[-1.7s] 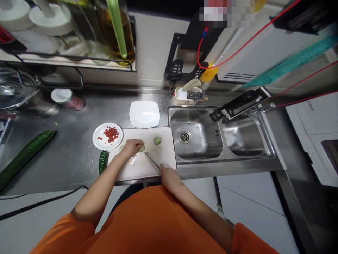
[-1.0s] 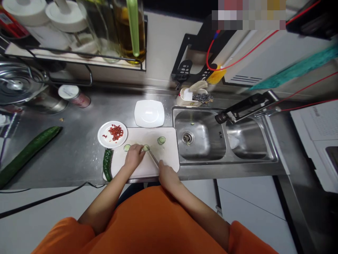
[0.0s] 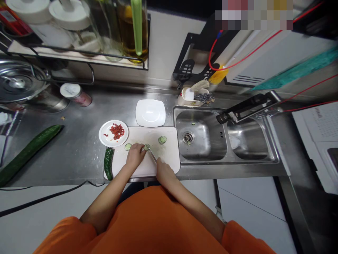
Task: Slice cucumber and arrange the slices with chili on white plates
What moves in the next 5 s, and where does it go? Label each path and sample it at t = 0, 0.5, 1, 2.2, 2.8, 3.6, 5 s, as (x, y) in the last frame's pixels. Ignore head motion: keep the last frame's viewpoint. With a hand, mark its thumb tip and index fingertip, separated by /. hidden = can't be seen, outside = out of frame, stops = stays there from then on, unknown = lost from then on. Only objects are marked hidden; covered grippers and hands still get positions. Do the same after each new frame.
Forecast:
kitchen knife with black handle: (153, 157) (158, 163) (158, 163) (159, 163) (158, 162) (159, 159) (154, 157)
round cucumber slice: (147, 147) (148, 148) (129, 146) stops
round cucumber slice: (163, 140) (163, 140) (163, 140) (163, 139) (154, 141) (146, 147) (147, 146)
left hand: (145, 149)/(145, 147) (145, 149)/(145, 150) (124, 149)/(125, 149) (161, 139)/(161, 137) (153, 141)/(154, 140) (145, 149)/(143, 146) (145, 148)/(144, 146)
right hand: (162, 168)/(158, 160) (171, 179)/(165, 173) (172, 178)/(166, 172) (171, 176)/(165, 169) (171, 176)/(165, 169) (170, 174)/(165, 168) (163, 170)/(159, 164)

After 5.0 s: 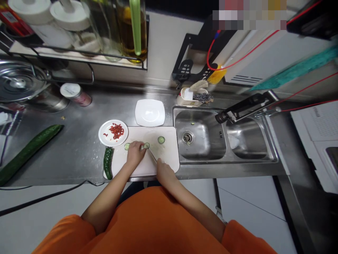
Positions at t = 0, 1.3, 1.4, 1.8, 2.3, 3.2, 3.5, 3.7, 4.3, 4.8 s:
kitchen knife with black handle: (153, 157) (157, 160) (157, 160) (158, 162) (158, 162) (160, 159) (155, 156) (154, 154) (153, 154) (156, 158)
round cucumber slice: (146, 145) (128, 146) stops
round cucumber slice: (161, 140) (161, 140) (161, 140) (161, 140) (161, 140) (147, 144) stops
left hand: (145, 147)/(144, 145) (125, 148)/(125, 148) (130, 146)/(131, 146) (159, 140)/(160, 138) (159, 141)/(160, 140) (146, 147)/(145, 142) stops
right hand: (163, 169)/(158, 163) (169, 174)/(163, 168) (169, 174)/(164, 168) (170, 175)/(164, 167) (170, 175)/(165, 166) (170, 175)/(166, 167) (164, 169)/(160, 162) (162, 166)/(159, 160) (160, 166)/(157, 160) (166, 174)/(162, 167)

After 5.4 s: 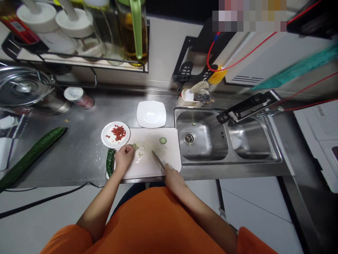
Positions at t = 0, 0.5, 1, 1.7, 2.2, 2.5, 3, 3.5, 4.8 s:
round cucumber slice: (163, 140) (163, 140) (163, 140) (163, 141) (148, 147) (148, 148) (148, 147) (148, 147) (131, 148)
left hand: (134, 148)/(132, 150) (127, 149)/(127, 150) (158, 142)/(158, 136) (159, 141)/(159, 141) (150, 145)/(151, 145) (148, 149)/(147, 144) (147, 150)/(147, 147) (147, 149)/(147, 146) (127, 149)/(127, 148)
right hand: (171, 177)/(166, 170) (171, 177)/(166, 170) (173, 178)/(167, 170) (173, 176)/(168, 170) (173, 178)/(168, 170) (172, 177)/(167, 170) (164, 170)/(161, 162) (163, 169)/(160, 162) (171, 178)/(165, 170)

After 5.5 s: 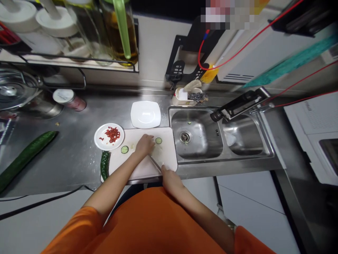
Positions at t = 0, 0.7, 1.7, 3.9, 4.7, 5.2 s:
kitchen knife with black handle: (156, 164) (155, 162) (152, 158) (154, 162) (171, 144) (170, 141)
round cucumber slice: (158, 140) (153, 142) (144, 148) (125, 150) stops
left hand: (153, 142)/(153, 138) (152, 141)/(153, 140) (143, 150)/(143, 148) (121, 151)/(120, 151) (139, 160)/(141, 158) (138, 161)/(141, 158)
right hand: (168, 177)/(163, 169) (169, 176)/(163, 168) (162, 170)/(159, 160) (166, 176)/(160, 170) (171, 164)/(170, 151) (167, 157)/(168, 145)

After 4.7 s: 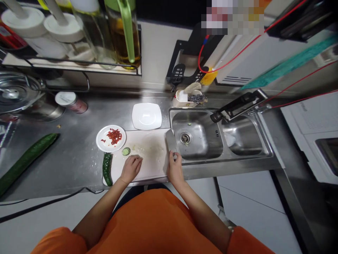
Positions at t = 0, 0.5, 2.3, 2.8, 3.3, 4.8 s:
square white plate: (147, 116) (147, 116) (150, 145) stops
round cucumber slice: (126, 151) (126, 151) (126, 151) (126, 151) (126, 151) (150, 140)
left hand: (141, 162)/(143, 159) (140, 162)/(143, 159) (137, 156)/(136, 157) (136, 156)/(135, 157) (125, 152)/(123, 150) (148, 137)/(147, 135)
right hand: (173, 165)/(171, 152) (169, 158)/(169, 146) (168, 151)/(167, 149) (169, 151)/(168, 149) (163, 157)/(160, 156) (154, 141)/(152, 141)

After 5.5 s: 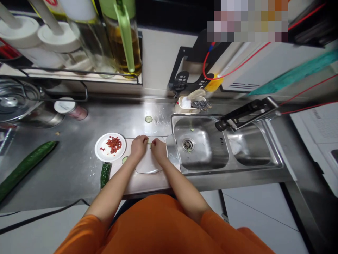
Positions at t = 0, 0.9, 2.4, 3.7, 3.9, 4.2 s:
round cucumber slice: (125, 160) (125, 160) (126, 160) (144, 157) (148, 157) (149, 151)
left hand: (146, 140)/(147, 139) (148, 146)/(151, 141) (125, 163)/(124, 160) (143, 151)/(148, 156) (149, 156)/(150, 155) (149, 152)/(148, 148)
right hand: (154, 143)/(152, 143) (153, 153)/(150, 145) (155, 162)/(152, 157) (148, 157)/(146, 157) (151, 156)/(149, 155) (153, 147)/(151, 147)

